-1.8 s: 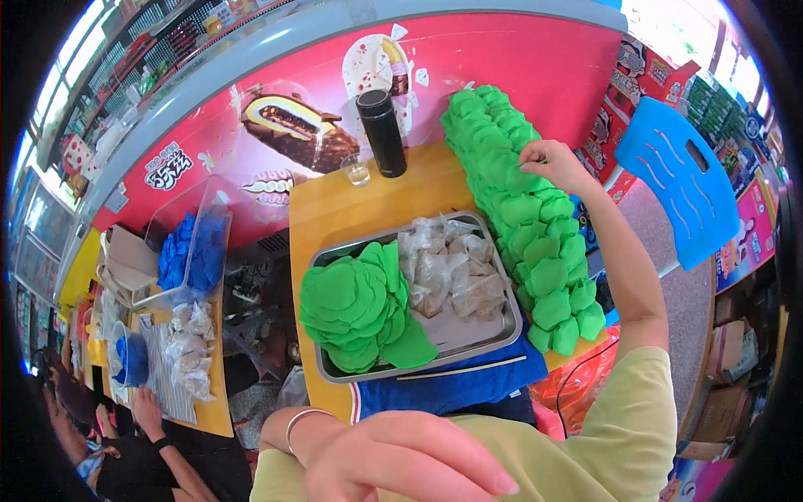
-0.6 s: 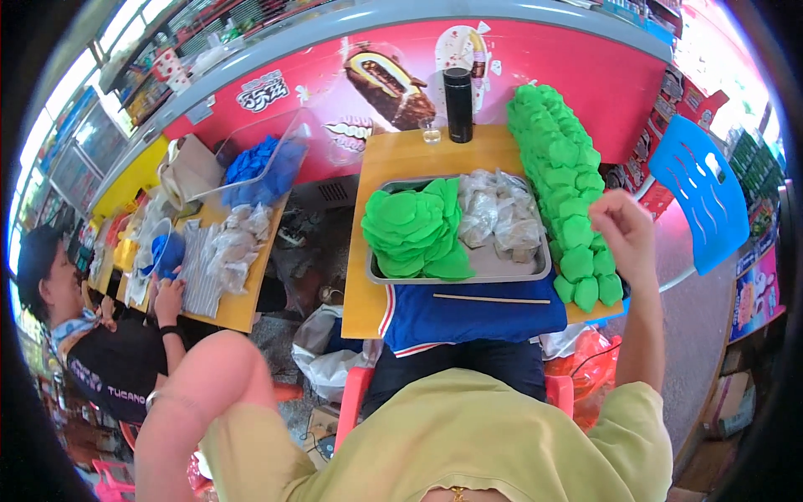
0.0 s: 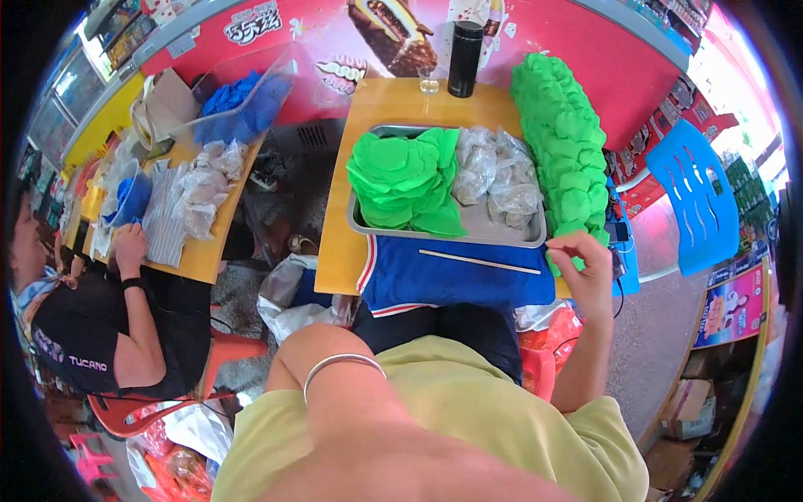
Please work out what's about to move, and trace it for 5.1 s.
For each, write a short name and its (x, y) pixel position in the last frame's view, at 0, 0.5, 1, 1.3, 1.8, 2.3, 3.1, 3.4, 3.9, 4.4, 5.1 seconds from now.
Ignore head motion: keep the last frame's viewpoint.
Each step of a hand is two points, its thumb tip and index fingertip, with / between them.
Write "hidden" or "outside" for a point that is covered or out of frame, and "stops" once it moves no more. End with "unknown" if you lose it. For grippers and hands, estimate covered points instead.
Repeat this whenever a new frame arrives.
green fabric leaf-shaped pouch: (448, 148) (448, 148) (455, 150) (457, 161) (452, 209) (444, 195) (450, 196) (458, 192) (459, 190) (446, 185) (442, 185)
left hand: outside outside (457, 247)/(462, 226) (418, 201)/(420, 186) (440, 198)/(439, 185) (430, 188)/(429, 184) (455, 205)/(426, 189) (470, 210)/(450, 201) (472, 210)/(460, 193) (450, 198)/(444, 195) (439, 204)/(428, 195)
right hand: (564, 251)/(565, 244) (495, 228)/(495, 221) (467, 137)/(471, 123) (471, 146)/(472, 138) (465, 193)/(468, 181) (468, 193)/(470, 189) (464, 188)/(477, 169) (459, 198)/(475, 175) (466, 203)/(472, 186) (455, 203)/(461, 191) (452, 202)/(455, 194)

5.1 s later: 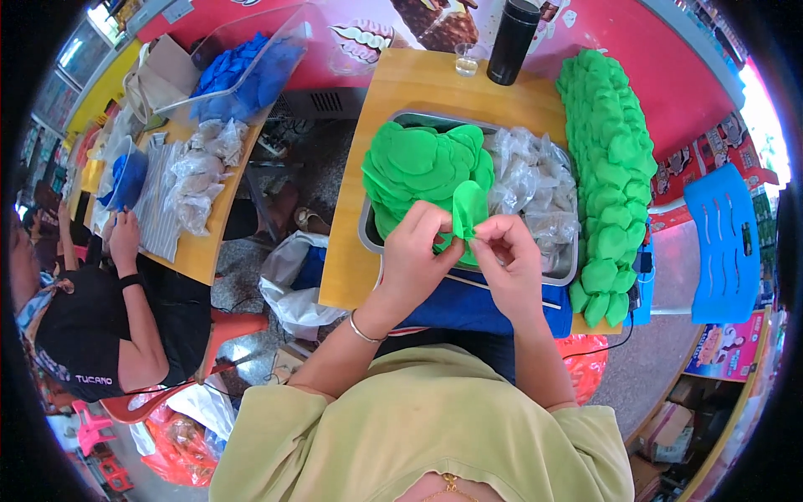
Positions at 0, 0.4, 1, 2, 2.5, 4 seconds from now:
left hand: (463, 235)/(451, 227) (464, 228)/(460, 222) (469, 224)/(472, 216) (456, 214)/(453, 200) (469, 217)/(468, 210) (471, 209)/(479, 199)
right hand: (478, 238)/(483, 230) (484, 235)/(490, 219) (492, 226)/(501, 205) (475, 224)/(473, 217) (479, 219)/(482, 207) (484, 222)/(485, 215)

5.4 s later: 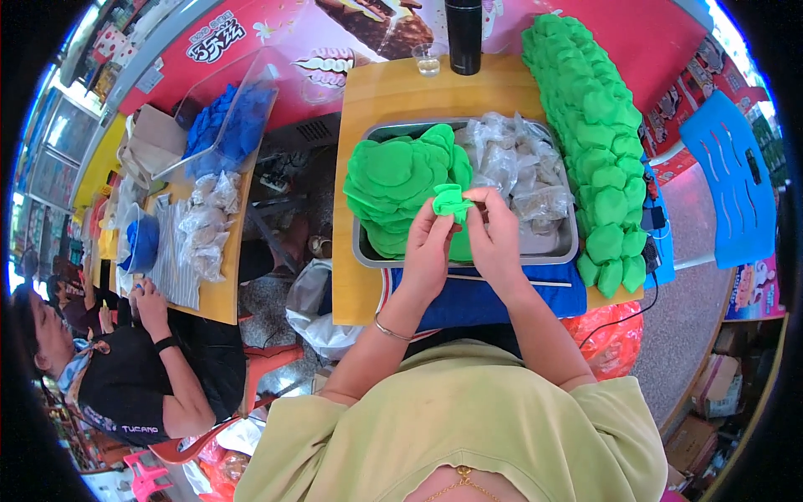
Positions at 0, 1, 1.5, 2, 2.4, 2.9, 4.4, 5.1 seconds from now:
green fabric leaf-shaped pouch: (450, 202) (443, 207) (459, 223) (452, 235) (458, 253) (451, 224) (449, 242) (431, 232)
left hand: (450, 206)/(458, 197) (442, 206)/(449, 199) (449, 222)/(452, 217) (463, 242)/(457, 237) (455, 256)/(460, 258) (445, 229)/(452, 214) (426, 225)/(443, 217) (411, 224)/(429, 212)
right hand: (469, 207)/(469, 196) (463, 209)/(461, 198) (473, 210)/(469, 202) (467, 215)/(464, 209) (460, 225)/(457, 219) (469, 230)/(478, 220) (467, 225)/(470, 227) (457, 223)/(458, 213)

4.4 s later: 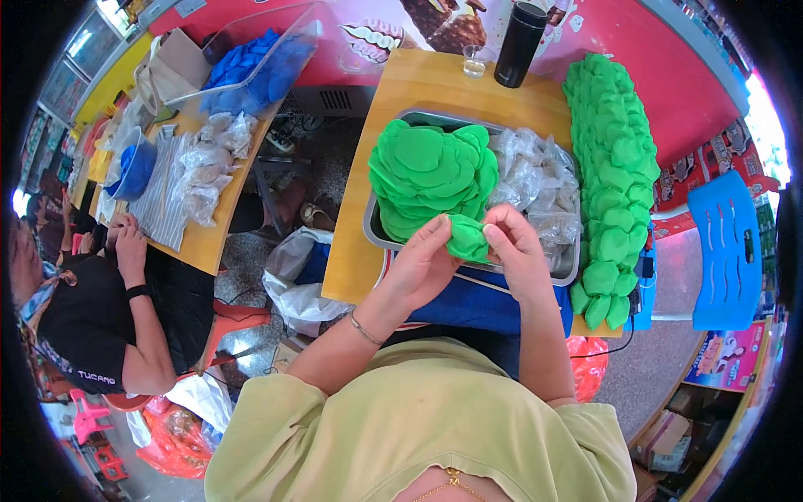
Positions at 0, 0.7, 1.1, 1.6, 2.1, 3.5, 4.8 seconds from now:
green fabric leaf-shaped pouch: (467, 238) (453, 225) (459, 231) (461, 239) (453, 223) (456, 218) (442, 222)
left hand: (449, 216)/(467, 213) (436, 212)/(455, 204) (465, 244)/(452, 234) (458, 242)/(465, 236) (446, 229)/(458, 221) (446, 225)/(451, 208) (428, 224)/(423, 202)
right hand: (488, 226)/(491, 229) (480, 222)/(484, 213) (480, 216)/(482, 211) (476, 210)/(480, 219) (475, 235)/(475, 224) (484, 215)/(488, 208) (520, 303)/(519, 290)

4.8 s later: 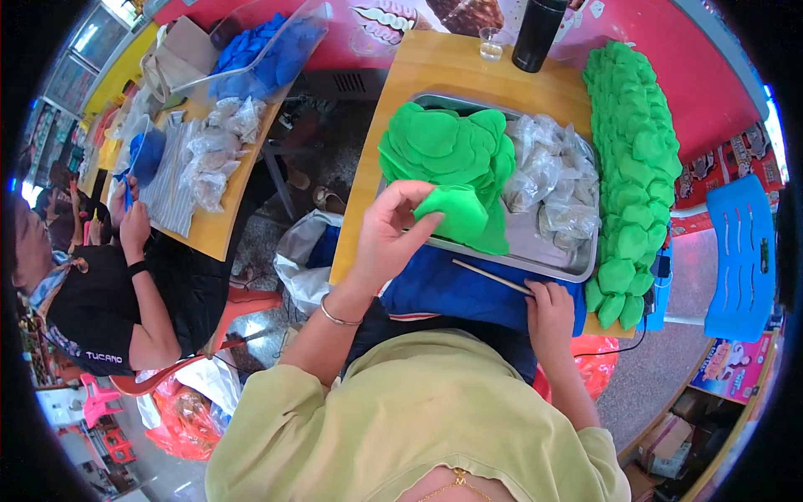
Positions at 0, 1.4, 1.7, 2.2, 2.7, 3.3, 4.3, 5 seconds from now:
green fabric leaf-shaped pouch: (455, 212) (452, 243) (458, 244) (456, 241) (442, 233) (460, 251) (471, 256) (489, 251)
thin wooden stick: (507, 282) (489, 266) (496, 269) (490, 273) (494, 263) (497, 269) (501, 283) (502, 280)
left hand: (441, 213)/(436, 190) (448, 232)/(460, 228) (447, 231)/(467, 230) (442, 219)/(460, 227) (424, 209)/(448, 199) (475, 254)/(481, 237) (471, 241)/(486, 200) (467, 244)/(463, 238)
right hand: (534, 298)/(533, 284) (506, 287)/(501, 270) (506, 290)/(496, 278) (501, 293)/(488, 284) (514, 291)/(508, 277) (515, 283)/(511, 265) (507, 287)/(495, 278) (507, 291)/(494, 282)

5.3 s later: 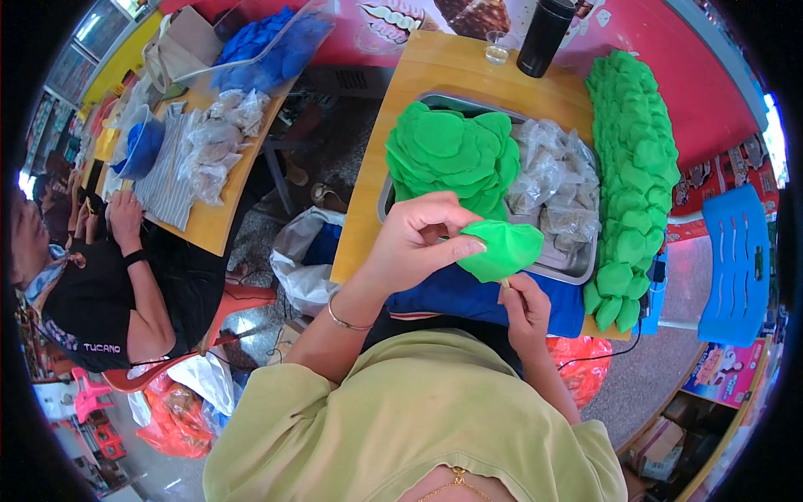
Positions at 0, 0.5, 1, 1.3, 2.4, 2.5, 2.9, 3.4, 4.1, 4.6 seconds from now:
green fabric leaf-shaped pouch: (499, 250) (502, 257) (504, 260) (496, 259) (486, 260) (485, 262) (474, 253) (469, 258) (422, 209) (433, 209)
thin wooden stick: (504, 282) (506, 284) (511, 290) (507, 284) (512, 279) (512, 284) (506, 275) (500, 277) (480, 283) (493, 283)
left hand: (480, 244)/(485, 233) (485, 251)/(492, 235) (489, 264)/(495, 247) (488, 249)/(498, 234) (477, 245)/(492, 227) (473, 244)/(488, 226) (477, 241)/(493, 217) (465, 238)/(485, 228) (398, 173)/(420, 171) (425, 181)/(437, 174)
right hand: (510, 287)/(499, 276) (511, 291)/(505, 277) (512, 294)/(505, 284) (512, 290)/(503, 279) (521, 288)/(513, 275) (518, 291)/(511, 278) (519, 288)/(512, 273) (511, 296)/(500, 285) (515, 301)/(508, 283) (556, 275)/(553, 259)

